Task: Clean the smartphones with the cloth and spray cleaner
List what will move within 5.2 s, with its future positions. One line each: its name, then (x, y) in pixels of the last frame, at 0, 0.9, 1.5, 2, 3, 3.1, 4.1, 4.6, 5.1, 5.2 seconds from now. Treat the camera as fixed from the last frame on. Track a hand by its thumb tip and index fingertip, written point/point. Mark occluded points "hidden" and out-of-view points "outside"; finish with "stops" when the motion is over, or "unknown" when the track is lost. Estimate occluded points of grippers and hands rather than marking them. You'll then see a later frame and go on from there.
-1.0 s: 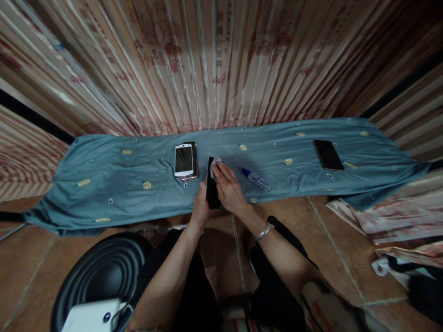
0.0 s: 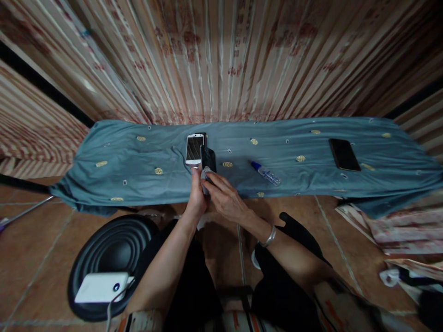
black smartphone with cracked screen: (208, 166) (207, 168) (205, 169) (212, 171) (228, 180) (229, 181) (217, 173) (216, 171) (220, 171) (220, 171)
small gray cleaning cloth: (206, 175) (209, 185) (220, 183) (225, 179) (240, 163) (239, 164) (224, 182) (221, 187) stops
right hand: (212, 192)/(199, 181) (208, 194)/(203, 186) (219, 191)/(215, 181) (225, 182)/(220, 174) (244, 170)/(233, 159) (244, 171)/(232, 161) (228, 197)/(213, 187) (227, 205)/(210, 196) (221, 208)/(205, 197) (220, 208)/(205, 196)

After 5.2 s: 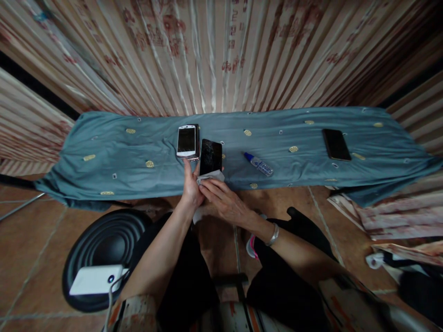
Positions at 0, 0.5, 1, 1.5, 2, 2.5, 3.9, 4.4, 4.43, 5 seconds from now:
black smartphone with cracked screen: (211, 162) (215, 164) (219, 170) (222, 177) (224, 176) (221, 171) (219, 174) (219, 175) (219, 175) (218, 169)
small gray cleaning cloth: (210, 177) (214, 169) (220, 162) (228, 155) (230, 151) (233, 155) (226, 155) (226, 155) (226, 155) (220, 162)
left hand: (186, 159)/(211, 154) (192, 161)/(212, 160) (199, 163)/(221, 162) (207, 163)/(225, 160) (209, 164)/(227, 160) (200, 164)/(222, 160) (204, 163)/(222, 158) (205, 164)/(222, 159) (205, 164)/(222, 159) (198, 162)/(218, 158)
right hand: (211, 199)/(196, 188) (216, 190)/(201, 177) (222, 178)/(208, 166) (229, 169)/(216, 156) (234, 164)/(223, 150) (236, 163)/(227, 149) (227, 170)/(215, 157) (229, 170)/(216, 156) (229, 171)/(215, 157) (221, 180)/(207, 166)

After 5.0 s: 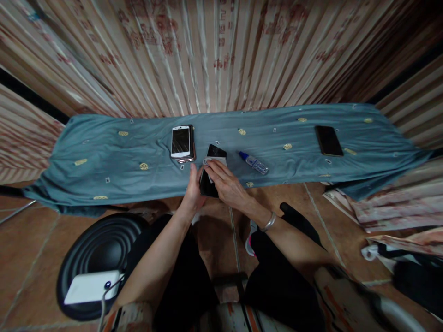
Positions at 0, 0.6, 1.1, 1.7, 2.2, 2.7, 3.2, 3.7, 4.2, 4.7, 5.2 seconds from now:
black smartphone with cracked screen: (213, 170) (208, 164) (208, 163) (203, 163) (201, 163) (205, 164) (202, 164) (198, 161) (201, 163) (193, 162) (196, 162)
small gray cleaning cloth: (215, 162) (207, 169) (207, 169) (202, 176) (201, 176) (205, 171) (203, 174) (200, 176) (205, 170) (201, 176) (203, 173)
left hand: (193, 163)/(213, 158) (185, 161)/(206, 160) (185, 160)/(207, 162) (176, 160)/(202, 155) (172, 162)/(201, 156) (181, 163)/(204, 160) (174, 161)/(200, 156) (167, 159)/(196, 153) (172, 159)/(200, 157) (162, 158)/(192, 155) (165, 158)/(196, 156)
right hand: (217, 180)/(201, 167) (211, 189)/(194, 176) (211, 190)/(193, 177) (205, 198)/(189, 186) (205, 198)/(189, 186) (210, 190)/(194, 176) (206, 195)/(191, 182) (205, 198)/(188, 187) (210, 189)/(194, 176) (206, 197)/(190, 185) (209, 192)/(192, 179)

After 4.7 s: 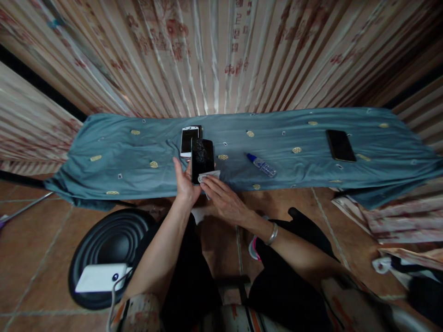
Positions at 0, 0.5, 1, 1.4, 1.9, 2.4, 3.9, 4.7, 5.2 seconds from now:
black smartphone with cracked screen: (203, 161) (205, 162) (211, 164) (215, 168) (219, 170) (221, 174) (218, 169) (216, 165) (219, 170)
small gray cleaning cloth: (209, 175) (211, 173) (219, 165) (226, 159) (231, 153) (232, 152) (218, 160) (215, 166) (220, 160)
left hand: (173, 157)/(202, 155) (176, 156)/(206, 156) (185, 159)/(210, 157) (192, 161)/(217, 158) (196, 162)/(220, 159) (203, 163)/(224, 161) (200, 164)/(217, 157) (196, 162)/(213, 165) (202, 163)/(221, 159)
right hand: (214, 197)/(198, 184) (217, 192)/(201, 178) (222, 183)/(209, 169) (229, 175)/(216, 161) (235, 169)/(225, 154) (235, 166)/(226, 150) (219, 178)/(205, 166) (214, 184)/(202, 173) (221, 175)/(208, 163)

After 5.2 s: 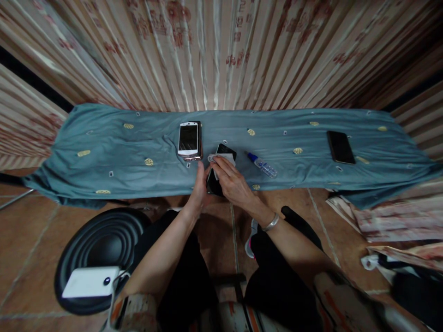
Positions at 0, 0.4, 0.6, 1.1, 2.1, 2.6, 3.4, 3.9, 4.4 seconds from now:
black smartphone with cracked screen: (219, 170) (220, 175) (220, 176) (218, 172) (215, 167) (215, 168) (207, 164) (210, 161) (208, 159)
small gray cleaning cloth: (221, 160) (229, 154) (231, 153) (229, 155) (225, 156) (230, 151) (217, 156) (223, 145) (221, 145)
left hand: (201, 162)/(222, 158) (205, 162)/(222, 156) (205, 163)/(223, 157) (199, 161)/(219, 156) (193, 157)/(216, 154) (193, 158)/(217, 155) (184, 156)/(207, 152) (188, 154)/(212, 150) (185, 152)/(209, 149)
right hand: (222, 176)/(208, 163) (228, 169)/(215, 153) (230, 167)/(218, 152) (227, 170)/(216, 154) (226, 172)/(214, 157) (229, 166)/(219, 151) (219, 176)/(208, 162) (222, 160)/(217, 143) (218, 159)/(216, 142)

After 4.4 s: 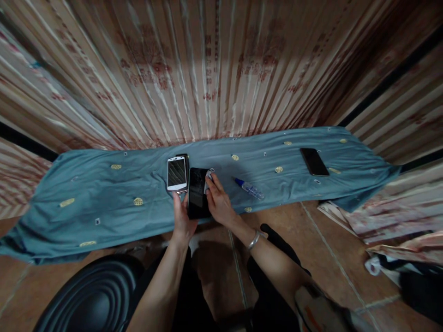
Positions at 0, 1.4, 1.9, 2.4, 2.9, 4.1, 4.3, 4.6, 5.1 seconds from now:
small gray cleaning cloth: (209, 177) (201, 193) (202, 200) (199, 207) (204, 198) (205, 200) (203, 203) (201, 206) (200, 205)
left hand: (175, 190)/(199, 183) (173, 187)/(196, 182) (170, 189)/(193, 182) (165, 189)/(190, 181) (171, 187)/(195, 185) unknown
right hand: (208, 191)/(204, 175) (208, 210)/(195, 195) (206, 219)/(192, 204) (205, 227)/(188, 213) (208, 214)/(195, 200) (203, 220)/(190, 205) (201, 224)/(187, 210) (200, 228)/(186, 213) (203, 225)/(187, 212)

